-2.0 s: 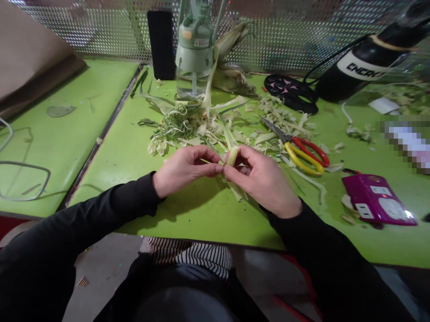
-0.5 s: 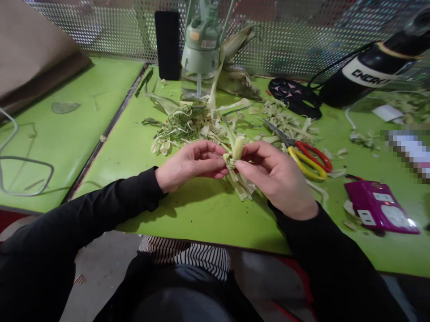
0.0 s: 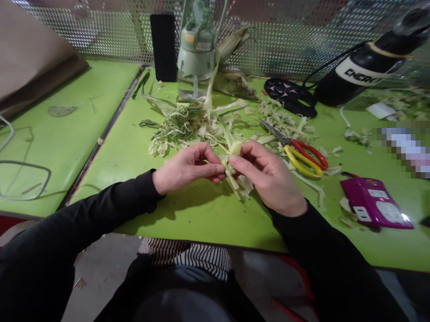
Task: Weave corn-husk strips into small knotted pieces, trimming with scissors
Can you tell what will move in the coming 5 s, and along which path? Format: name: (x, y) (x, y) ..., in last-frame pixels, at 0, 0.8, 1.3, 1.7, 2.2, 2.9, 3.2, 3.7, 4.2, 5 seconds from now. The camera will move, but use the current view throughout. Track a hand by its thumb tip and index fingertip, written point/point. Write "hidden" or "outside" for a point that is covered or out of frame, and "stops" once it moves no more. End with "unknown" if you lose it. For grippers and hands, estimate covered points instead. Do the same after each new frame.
knotted corn-husk piece: (229, 162) (228, 161) (224, 166) (213, 166) (213, 159) (221, 174) (232, 202) (229, 186) (228, 178) (224, 176)
left hand: (229, 169)/(214, 165) (226, 168)/(223, 164) (228, 175)/(231, 160) (228, 175)/(221, 168) (222, 161)/(219, 155) (228, 180)/(223, 179) (239, 212)/(235, 216) (237, 187)/(229, 195) (234, 177)/(225, 188) (232, 173)/(221, 187)
right hand: (229, 158)/(234, 163) (241, 155)/(249, 150) (232, 162)/(233, 159) (226, 165)/(226, 168) (216, 173)/(222, 184) (223, 159)/(220, 160) (234, 151)/(227, 160) (223, 165)/(222, 175) (227, 153)/(226, 166) (234, 161)/(254, 183)

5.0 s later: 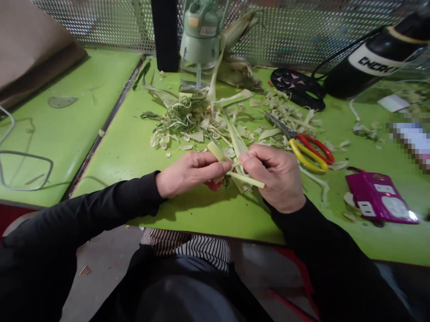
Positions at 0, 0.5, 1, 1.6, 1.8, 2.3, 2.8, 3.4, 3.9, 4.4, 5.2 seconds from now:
knotted corn-husk piece: (228, 168) (221, 148) (225, 155) (223, 147) (221, 153) (214, 172) (213, 158) (219, 163) (219, 157) (216, 161) (214, 164)
left hand: (236, 165)/(224, 179) (226, 155)/(219, 144) (221, 159)/(221, 152) (224, 154)/(223, 150) (223, 160)/(221, 153) (219, 183)/(219, 173) (211, 177)/(216, 159) (217, 169)/(216, 159) (223, 168)/(216, 161) (225, 171)/(216, 159) (221, 163)/(230, 152)
right hand: (238, 152)/(258, 175) (216, 161)/(218, 165) (225, 168)/(235, 183) (228, 159)/(232, 160) (226, 160)/(228, 164) (227, 178)/(243, 195) (229, 161)/(235, 175) (220, 165)/(226, 174) (224, 161)/(225, 162) (221, 167)/(226, 178) (219, 170)/(223, 179)

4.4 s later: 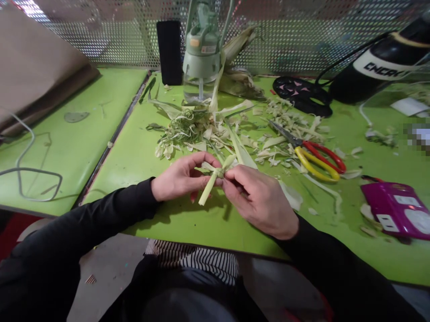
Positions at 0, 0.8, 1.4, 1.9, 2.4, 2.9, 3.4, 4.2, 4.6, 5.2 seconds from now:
knotted corn-husk piece: (218, 173) (217, 175) (220, 184) (213, 180) (209, 195) (222, 175) (226, 183) (230, 191) (223, 175) (221, 171)
left hand: (227, 184)/(218, 170) (223, 175)/(232, 163) (228, 195)/(231, 186) (221, 194)/(222, 180) (216, 206)/(218, 198) (218, 178)/(227, 171) (222, 184)/(227, 179) (222, 189)/(229, 187) (222, 175)/(219, 161) (223, 181)/(226, 170)
right hand: (223, 179)/(228, 190) (221, 181)/(226, 190) (228, 195)/(237, 216) (225, 186)/(229, 193) (227, 204)/(245, 220) (250, 177)/(246, 185) (225, 191)/(240, 209) (221, 204)/(225, 219) (240, 169)/(235, 173) (221, 189)/(234, 182)

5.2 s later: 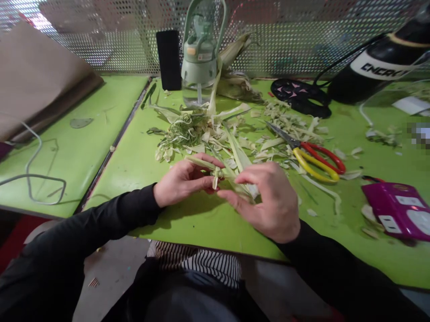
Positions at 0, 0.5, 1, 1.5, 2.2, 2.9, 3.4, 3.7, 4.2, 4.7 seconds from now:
knotted corn-husk piece: (218, 173) (223, 180) (223, 186) (222, 177) (221, 187) (219, 181) (220, 182) (205, 158) (218, 179) (220, 182)
left hand: (220, 182)/(222, 171) (214, 183)/(221, 174) (218, 187)/(227, 177) (220, 182)/(216, 173) (217, 194)/(220, 179) (223, 185)/(222, 174) (224, 187)/(224, 179) (208, 164)/(211, 157) (217, 182)/(224, 173) (216, 187)/(223, 180)
right hand: (217, 190)/(230, 184) (225, 187)/(228, 198) (223, 197)/(226, 212) (228, 179)/(223, 172) (227, 185)/(226, 188) (227, 186)/(226, 183) (228, 187)/(227, 189) (214, 210)/(215, 217) (215, 189)/(218, 203) (220, 190)/(227, 205)

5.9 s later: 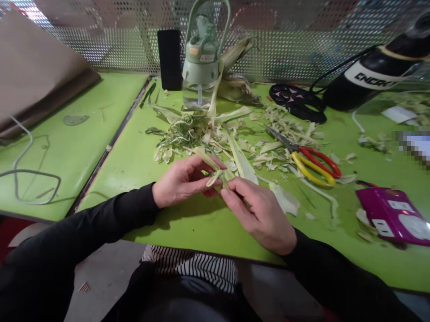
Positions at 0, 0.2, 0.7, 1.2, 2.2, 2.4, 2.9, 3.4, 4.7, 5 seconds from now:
knotted corn-husk piece: (222, 175) (222, 182) (222, 174) (226, 176) (222, 170) (223, 180) (218, 195) (216, 200) (225, 182) (221, 187)
left hand: (222, 181)/(220, 169) (227, 192)/(223, 178) (223, 179)/(221, 176) (228, 190)/(221, 178) (225, 177)/(216, 156) (224, 189)/(224, 177) (221, 204)/(221, 195) (222, 205)/(216, 203) (221, 189)/(222, 176) (218, 192)/(223, 183)
right hand: (224, 189)/(232, 204) (225, 199)/(237, 218) (238, 184)/(231, 179) (226, 184)/(228, 193) (237, 180)/(232, 176) (228, 185)/(226, 178) (226, 195)/(229, 197) (221, 204)/(226, 207) (228, 192)/(233, 189) (225, 194)/(228, 202)

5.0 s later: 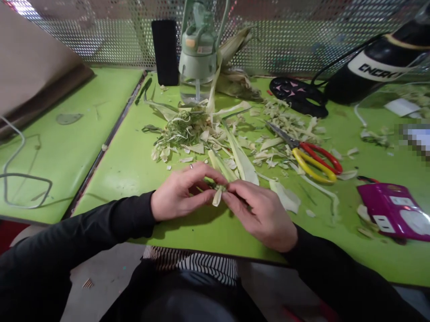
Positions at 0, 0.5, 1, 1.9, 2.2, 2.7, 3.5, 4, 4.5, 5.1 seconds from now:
knotted corn-husk piece: (220, 186) (215, 193) (213, 186) (216, 169) (218, 161) (220, 164) stops
left hand: (217, 192)/(223, 183) (220, 203)/(224, 196) (217, 198)/(221, 186) (215, 176)/(212, 176) (218, 171)/(210, 163) (222, 176)/(218, 155) (223, 174)/(210, 161) (220, 175)/(212, 164) (220, 175)/(217, 166) (220, 178)/(213, 163)
right hand: (224, 194)/(227, 202) (222, 203)/(227, 215) (225, 204)/(235, 218) (216, 169)/(215, 169) (224, 168)/(226, 151) (225, 169)/(226, 164) (225, 175)/(218, 172) (227, 172)/(228, 159) (231, 171)/(227, 169) (228, 170)/(226, 171)

